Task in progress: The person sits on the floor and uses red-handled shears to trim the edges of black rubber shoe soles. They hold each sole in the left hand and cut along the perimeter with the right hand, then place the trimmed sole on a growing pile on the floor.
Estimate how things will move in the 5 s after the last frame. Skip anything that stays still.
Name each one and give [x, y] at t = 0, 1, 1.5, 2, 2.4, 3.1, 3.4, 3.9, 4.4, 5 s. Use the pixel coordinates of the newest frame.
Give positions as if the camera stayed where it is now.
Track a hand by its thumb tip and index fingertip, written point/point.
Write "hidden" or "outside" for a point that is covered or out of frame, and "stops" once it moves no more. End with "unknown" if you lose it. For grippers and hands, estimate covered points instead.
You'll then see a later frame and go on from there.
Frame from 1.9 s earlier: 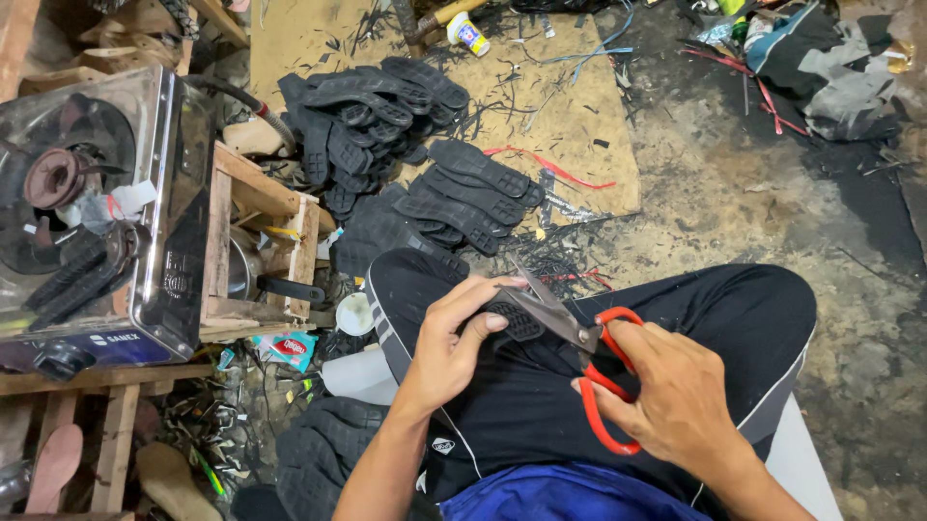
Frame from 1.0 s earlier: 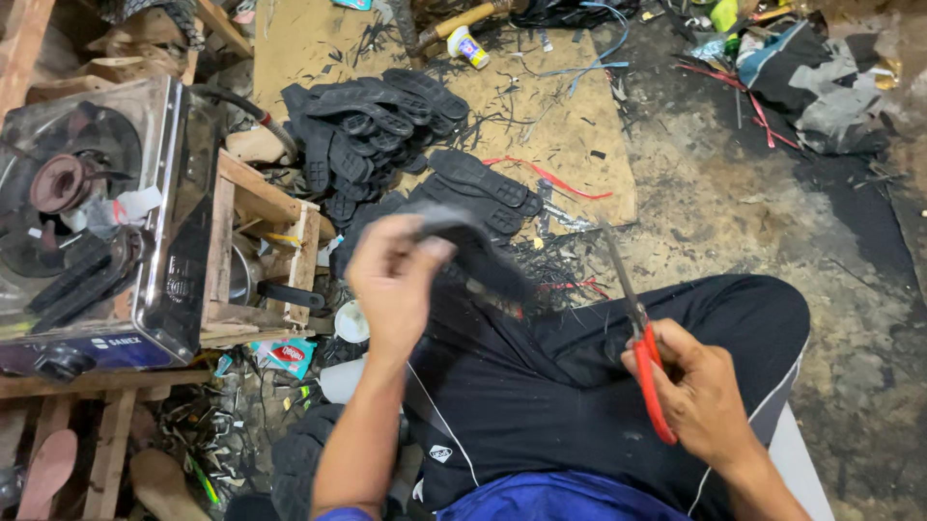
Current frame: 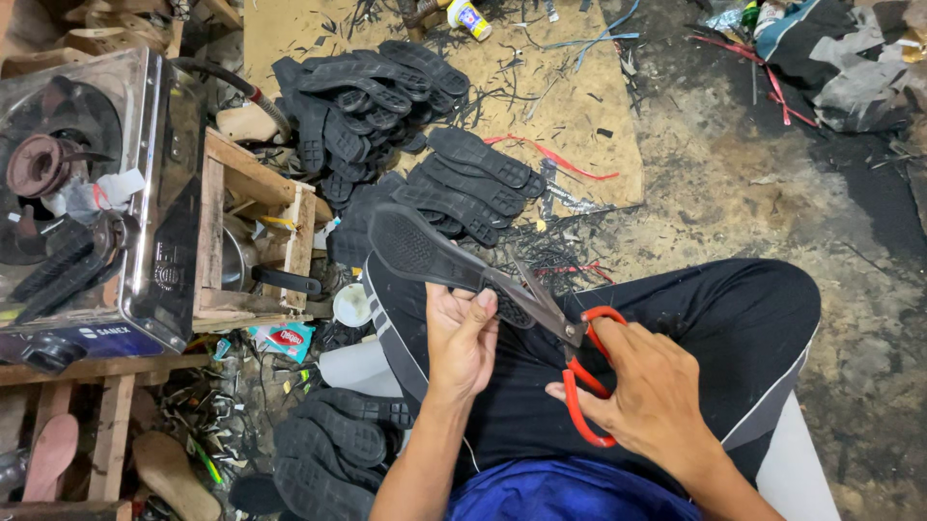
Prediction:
red-handled shears: [571, 339] [571, 360] [573, 358] [575, 362] [568, 348] [589, 359] [567, 345] [570, 350] [562, 355] [567, 348]
black rubber shoe sole: [446, 265] [460, 282] [461, 291] [462, 297] [480, 309] [480, 298] [490, 313] [495, 322] [485, 319] [497, 333]
left hand: [491, 293]/[457, 244] [489, 308]/[461, 255] [488, 312]/[464, 263] [487, 315]/[464, 268] [505, 332]/[487, 288] [476, 305]/[451, 251] [488, 315]/[464, 260] [487, 318]/[472, 267] [470, 308]/[454, 268] [488, 322]/[478, 278]
right hand: [553, 390]/[594, 331] [571, 399]/[586, 374] [574, 398]/[585, 349] [577, 402]/[586, 358] [569, 391]/[584, 348] [579, 406]/[597, 372] [552, 404]/[588, 336] [550, 409]/[588, 345] [551, 421]/[576, 340] [555, 406]/[580, 337]

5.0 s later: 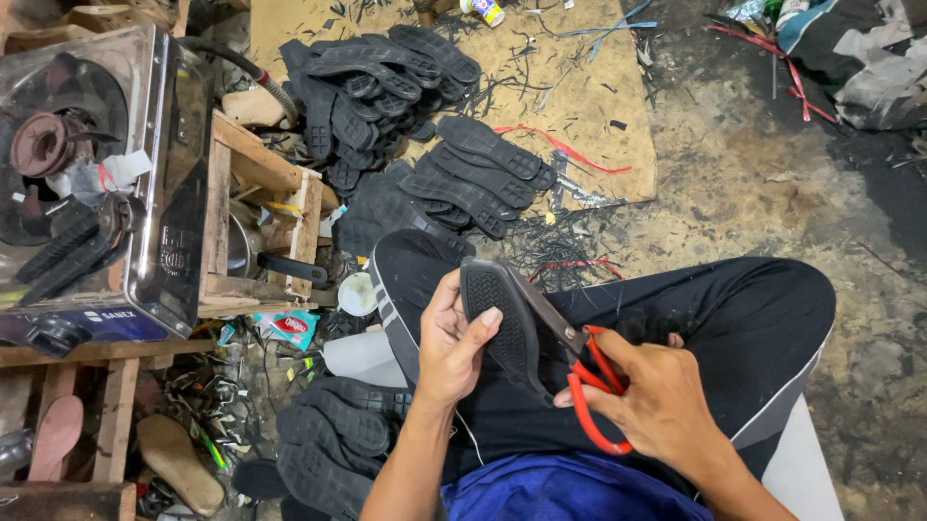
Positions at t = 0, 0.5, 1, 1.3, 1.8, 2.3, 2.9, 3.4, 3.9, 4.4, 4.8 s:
red-handled shears: [575, 343] [582, 344] [581, 339] [578, 341] [574, 347] [574, 350] [594, 360] [619, 336] [627, 317] [594, 301] [593, 290]
black rubber shoe sole: [504, 326] [496, 324] [494, 337] [486, 335] [487, 342] [486, 344] [481, 351] [496, 311] [498, 235] [512, 243] [508, 232]
left hand: [495, 315]/[486, 270] [493, 320]/[491, 276] [493, 328]/[503, 295] [487, 328]/[495, 296] [489, 332]/[498, 298] [489, 335]/[498, 305] [481, 349]/[496, 316] [497, 300]/[497, 274] [521, 284]/[493, 225] [523, 259]/[503, 222] [528, 257]/[497, 216]
right hand: [561, 401]/[588, 333] [566, 406]/[591, 336] [572, 414]/[604, 328] [572, 418]/[597, 328] [567, 431]/[587, 336] [568, 432]/[595, 343] [604, 427]/[614, 360] [620, 377]/[630, 357] [612, 356]/[617, 362] [566, 356]/[610, 288] [566, 350]/[609, 283]

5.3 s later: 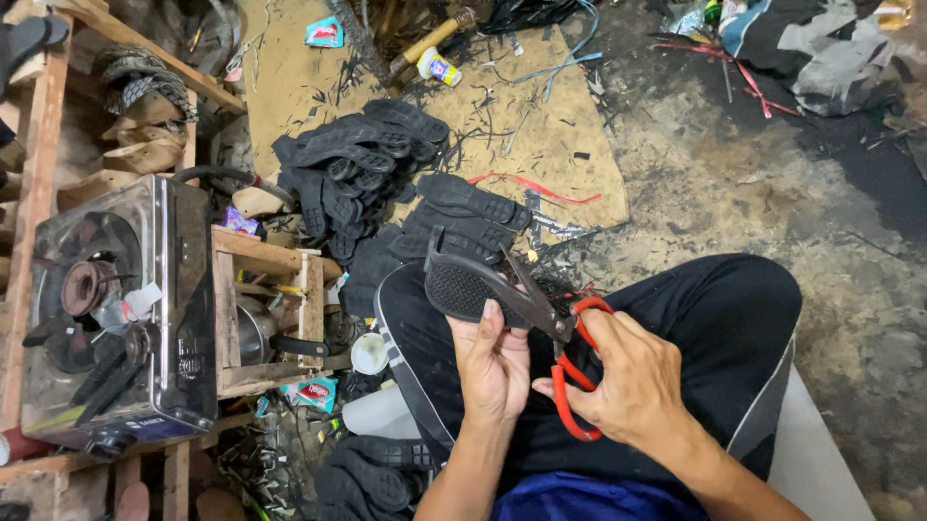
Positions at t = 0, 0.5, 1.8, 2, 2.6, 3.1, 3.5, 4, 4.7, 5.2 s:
red-handled shears: [562, 330] [524, 331] [551, 351] [562, 356] [572, 369] [635, 317] [664, 279] [648, 288] [646, 286] [603, 337]
black rubber shoe sole: [475, 285] [333, 304] [374, 297] [382, 303] [395, 300] [361, 369] [323, 503] stops
black rubber shoe sole: [475, 200] [475, 200] [475, 200] [475, 200] [475, 200] [475, 200] [475, 200] [478, 199] [456, 200] [485, 307]
left hand: [493, 305]/[466, 270] [451, 311]/[423, 274] [463, 320]/[435, 274] [472, 326]/[443, 271] [466, 317]/[450, 275] [400, 382]/[398, 362] [342, 493]/[314, 480] [495, 184]/[507, 167] [418, 166]/[405, 143] [481, 307]/[461, 271]
right hand: [535, 386]/[578, 323] [507, 388]/[544, 331] [541, 409]/[569, 342] [553, 405]/[584, 382] [567, 407]/[579, 359] [633, 341]/[630, 337] [654, 297]/[654, 302] [626, 288]/[633, 291] [624, 287]/[631, 293] [594, 359]/[591, 360]

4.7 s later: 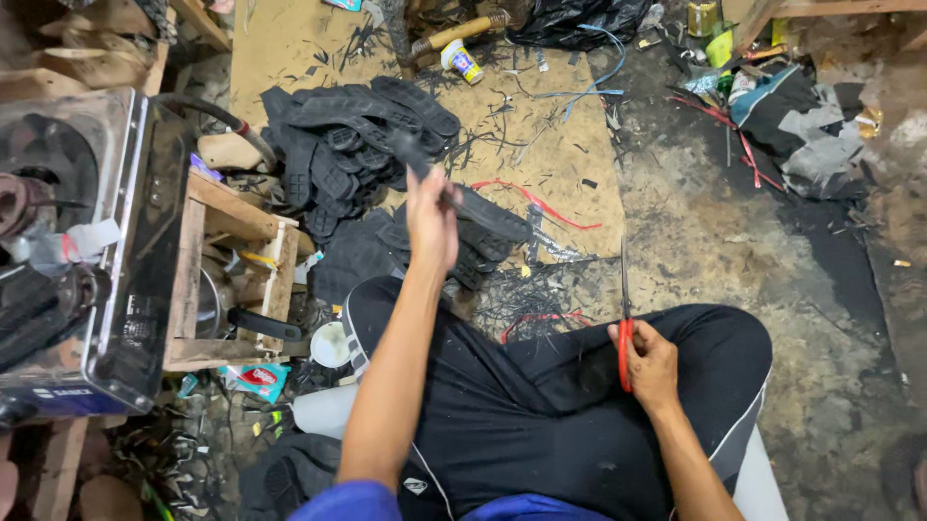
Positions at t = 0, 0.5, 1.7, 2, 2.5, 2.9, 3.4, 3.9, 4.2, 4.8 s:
red-handled shears: [626, 321] [579, 364] [554, 408] [557, 404] [561, 412] [555, 403] [557, 403] [554, 404] [567, 402] [548, 389]
black rubber shoe sole: [466, 200] [472, 314] [427, 311] [429, 314] [421, 308] [437, 317] [450, 324] [458, 332] [455, 332] [491, 386]
left hand: [438, 155]/[425, 128] [469, 314]/[451, 273] [426, 310]/[392, 265] [429, 312]/[393, 268] [427, 310]/[392, 268] [445, 324]/[415, 277] [460, 337]/[440, 288] [468, 348]/[446, 287] [448, 330]/[431, 284] [492, 371]/[479, 308]
right hand: [606, 319]/[610, 326] [569, 385]/[563, 385] [545, 454]/[573, 408] [547, 449]/[574, 404] [554, 456]/[571, 405] [545, 448]/[573, 406] [550, 450]/[568, 396] [549, 452]/[569, 405] [560, 443]/[572, 424] [543, 429]/[556, 378]

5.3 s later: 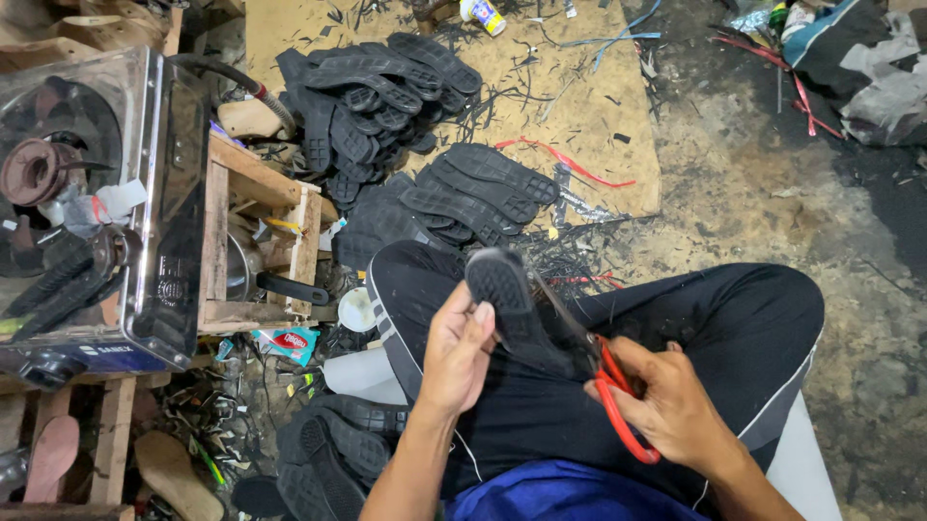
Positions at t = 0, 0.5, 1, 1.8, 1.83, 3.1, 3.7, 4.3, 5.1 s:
red-handled shears: [595, 352] [573, 332] [594, 338] [634, 346] [632, 345] [654, 343] [660, 324] [582, 323] [582, 339]
black rubber shoe sole: [519, 318] [524, 319] [512, 307] [532, 298] [535, 299] [541, 301] [533, 133] [483, 260] [454, 237]
left hand: [500, 311]/[505, 278] [511, 312]/[507, 288] [508, 302]/[511, 270] [515, 301]/[539, 272] [516, 302]/[540, 273] [520, 305]/[548, 278] [475, 262]/[446, 211] [506, 283]/[474, 235] [497, 282]/[455, 221]
right hand: [587, 390]/[619, 385] [548, 403]/[591, 328] [575, 404]/[622, 343] [622, 416]/[659, 342] [618, 419]/[656, 342] [648, 401]/[676, 339] [631, 357]/[646, 362] [555, 379]/[601, 318] [557, 394]/[604, 329]

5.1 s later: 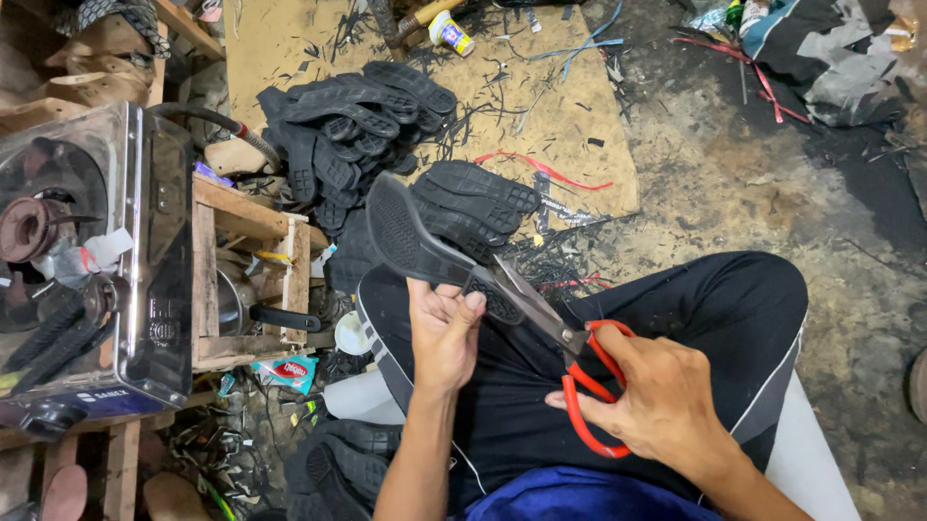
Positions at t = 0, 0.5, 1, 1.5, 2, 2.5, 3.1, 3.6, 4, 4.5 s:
red-handled shears: [572, 342] [591, 340] [581, 338] [652, 329] [632, 340] [572, 339] [595, 344] [591, 334] [615, 341] [619, 339]
black rubber shoe sole: [437, 253] [444, 259] [459, 264] [489, 289] [487, 310] [511, 330] [508, 332] [519, 331] [508, 314] [526, 320]
left hand: [482, 294]/[437, 238] [469, 296]/[436, 233] [459, 286]/[441, 233] [475, 285]/[452, 246] [428, 265]/[425, 244] [502, 318]/[498, 293] [508, 326]/[507, 303] [522, 328]/[522, 303] [516, 318]/[515, 289] [528, 320]/[532, 296]
right hand: [552, 399]/[592, 330] [573, 391]/[606, 358] [567, 390]/[595, 361] [593, 367]/[620, 340] [602, 369]/[616, 347] [557, 396]/[592, 331] [589, 405]/[611, 347] [577, 401]/[615, 335] [609, 400]/[637, 341] [606, 409]/[643, 331]

